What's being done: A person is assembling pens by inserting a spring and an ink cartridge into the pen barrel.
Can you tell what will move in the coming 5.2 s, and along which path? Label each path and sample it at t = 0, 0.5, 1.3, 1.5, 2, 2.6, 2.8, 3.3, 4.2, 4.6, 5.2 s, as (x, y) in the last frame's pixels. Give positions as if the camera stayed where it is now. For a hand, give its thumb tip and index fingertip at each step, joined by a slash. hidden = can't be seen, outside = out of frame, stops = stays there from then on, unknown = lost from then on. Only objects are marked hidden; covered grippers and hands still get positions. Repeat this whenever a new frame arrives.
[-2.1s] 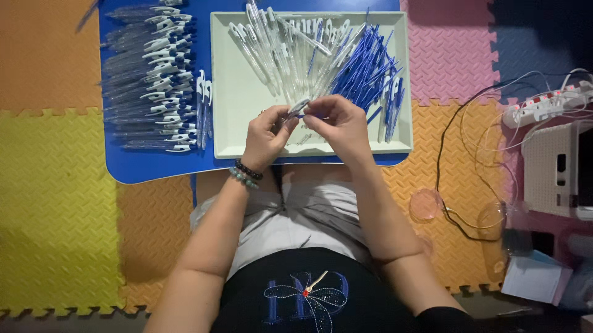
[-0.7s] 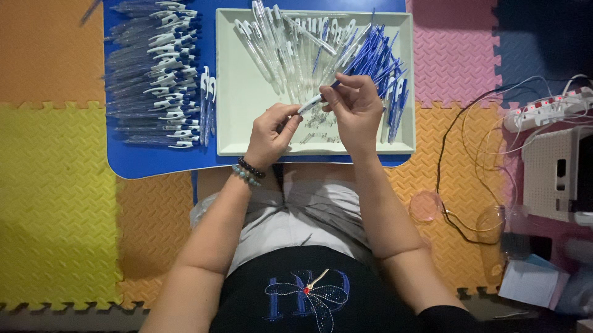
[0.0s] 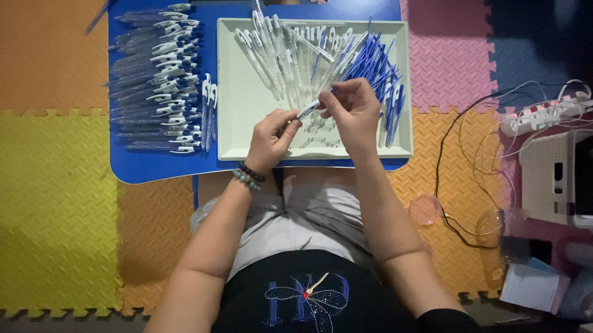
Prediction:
clear pen barrel with white clip: (301, 114) (300, 113) (298, 113) (239, 94) (194, 109) (205, 110) (208, 118) stops
clear pen barrel with white clip: hidden hidden hidden hidden hidden hidden (262, 67) (262, 67) (306, 111) stops
small metal spring: hidden hidden hidden hidden hidden hidden hidden (331, 133) (333, 93) (325, 99) hidden
left hand: (297, 118)/(303, 112) (297, 118)/(302, 113) (296, 118)/(301, 112) (243, 101)/(243, 91) (197, 113)/(191, 102) (209, 118)/(200, 101) (246, 109)/(249, 98) (276, 70)/(260, 47) (304, 123)/(308, 111) (304, 126)/(311, 113) (301, 123)/(306, 110)
right hand: (323, 93)/(333, 86) (323, 95)/(321, 92) (327, 97)/(323, 91) (348, 98)/(345, 92) (358, 102)/(354, 100) (362, 109)/(363, 108) (332, 142)/(333, 136) (334, 144)/(333, 131) (336, 94)/(342, 89) (331, 100)/(335, 94) (386, 90)/(388, 87)

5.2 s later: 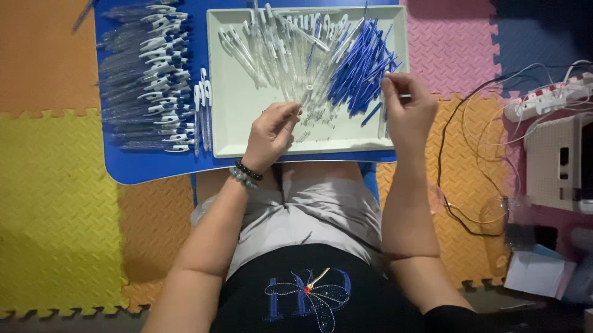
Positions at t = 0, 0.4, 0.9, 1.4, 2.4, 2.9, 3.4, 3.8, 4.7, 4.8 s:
blue ink cartridge: hidden hidden hidden (378, 66) (348, 71) (315, 93) hidden hidden hidden hidden
left hand: (296, 117)/(300, 102) (284, 115)/(291, 97) (280, 116)/(290, 100) (283, 116)/(292, 101) stops
right hand: (384, 79)/(385, 76) (384, 102)/(383, 97) (379, 91)/(378, 88) (372, 73)/(378, 65) (362, 60)/(377, 48) (324, 81)/(336, 73) (377, 79)/(379, 72) (390, 107)/(394, 103) (396, 107)/(403, 97) (396, 106)/(403, 95)

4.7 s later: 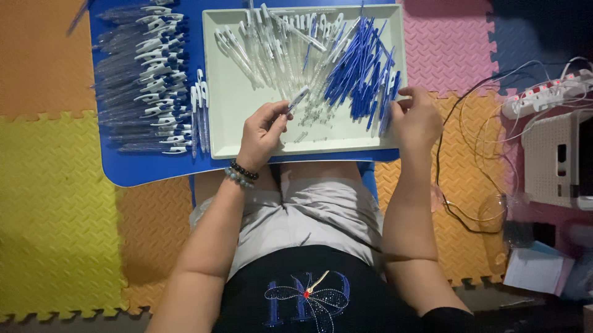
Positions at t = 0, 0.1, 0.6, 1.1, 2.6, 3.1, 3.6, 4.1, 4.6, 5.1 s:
clear pen barrel with white clip: (290, 106) (289, 106) (291, 106) (291, 109) (292, 110) (291, 110) (293, 110) (254, 99) (184, 98) (188, 101)
blue pen plunger: (372, 116) (372, 116) (371, 115) (364, 89) (321, 91) (314, 95) hidden hidden hidden hidden
left hand: (284, 115)/(291, 102) (284, 116)/(291, 102) (285, 116)/(291, 103) (288, 116)/(292, 105) (290, 117)/(294, 106) (288, 116)/(294, 106) (289, 116)/(295, 106) (262, 108)/(265, 97) (189, 99)/(181, 85) (253, 58)/(244, 34)
right hand: (393, 105)/(400, 95) (393, 104)/(400, 93) (367, 105)/(374, 105) (361, 92)/(362, 79) (321, 90)/(327, 78) (317, 92)/(315, 88) (316, 90)/(315, 95) (333, 93)/(332, 85) (350, 94)/(349, 92) (311, 121)/(310, 119)

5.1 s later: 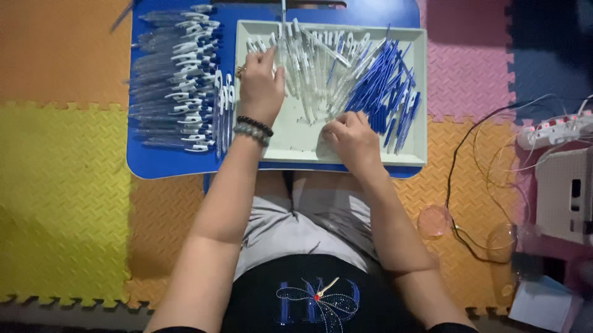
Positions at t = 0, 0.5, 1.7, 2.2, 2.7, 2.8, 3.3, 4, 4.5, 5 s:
clear pen barrel with white clip: (271, 68) (287, 71) (322, 118) (302, 109) (303, 107) (307, 107) (315, 116) (320, 121) (307, 112) (303, 109)
small metal spring: (327, 131) (345, 113) hidden hidden hidden hidden hidden hidden hidden hidden
blue ink cartridge: hidden hidden hidden hidden (393, 90) (395, 93) (372, 105) (366, 101) hidden hidden
left hand: (281, 68)/(275, 46) (291, 87)/(286, 64) (314, 130)/(320, 117) (303, 131)/(296, 100) (307, 128)/(302, 102) (310, 128)/(305, 102) (306, 129)/(315, 112) (309, 129)/(323, 117) (299, 121)/(307, 108) (297, 120)/(304, 107)
right hand: (330, 133)/(329, 131) (348, 120)/(347, 112) (351, 107)/(352, 105) (391, 107)/(394, 99) (383, 99)/(392, 82) (384, 100)/(396, 83) (391, 98)/(383, 102) (372, 93)/(385, 85) (381, 113)/(386, 110) (373, 125)/(379, 129)

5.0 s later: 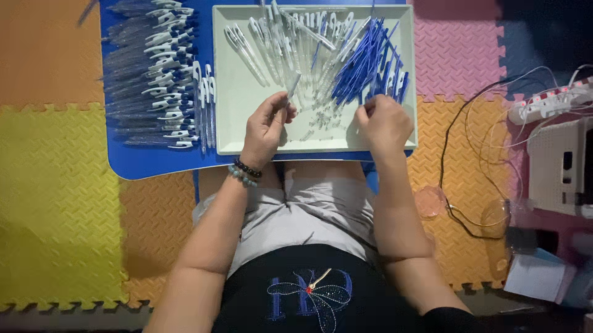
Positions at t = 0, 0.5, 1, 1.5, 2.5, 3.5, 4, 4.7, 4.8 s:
clear pen barrel with white clip: (288, 96) (289, 98) (298, 107) stops
blue pen plunger: (366, 105) (371, 103) (335, 87) (334, 90) (321, 88) hidden hidden hidden hidden
left hand: (283, 109)/(288, 95) (281, 112)/(288, 96) (288, 118)/(298, 106) (291, 121)/(302, 108) (290, 120)/(300, 111) (288, 117)/(298, 108) stops
right hand: (361, 110)/(368, 113) (367, 107)/(368, 108) (350, 83)/(349, 80) (344, 81)/(342, 80) (322, 78)/(333, 77) (318, 85)/(320, 82) stops

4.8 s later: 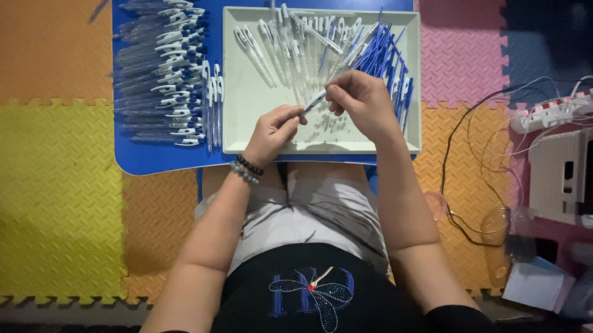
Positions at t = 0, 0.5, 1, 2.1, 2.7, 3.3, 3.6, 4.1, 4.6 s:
clear pen barrel with white clip: (307, 109) (307, 108) (204, 75) (211, 74) stops
clear pen barrel with white clip: (253, 57) (253, 57) (253, 57) (253, 57) (252, 62) (317, 102) (317, 106) (318, 104) (301, 100)
small metal spring: hidden hidden hidden hidden (332, 122) (343, 86) (332, 91) (329, 96) hidden
left hand: (296, 118)/(306, 108) (297, 117)/(306, 105) (205, 87)/(201, 71) (251, 69)/(252, 61) (261, 69)/(254, 64) (312, 117)/(316, 102) (309, 116)/(314, 103) (310, 116)/(314, 101) (298, 107)/(300, 86)
right hand: (327, 88)/(328, 88) (334, 89)/(328, 82) (352, 98)/(349, 91) (344, 122)/(343, 120) (336, 123)/(336, 122) (344, 85)/(348, 79) (339, 90)/(343, 84) (334, 97)/(333, 93) (383, 95)/(386, 86)

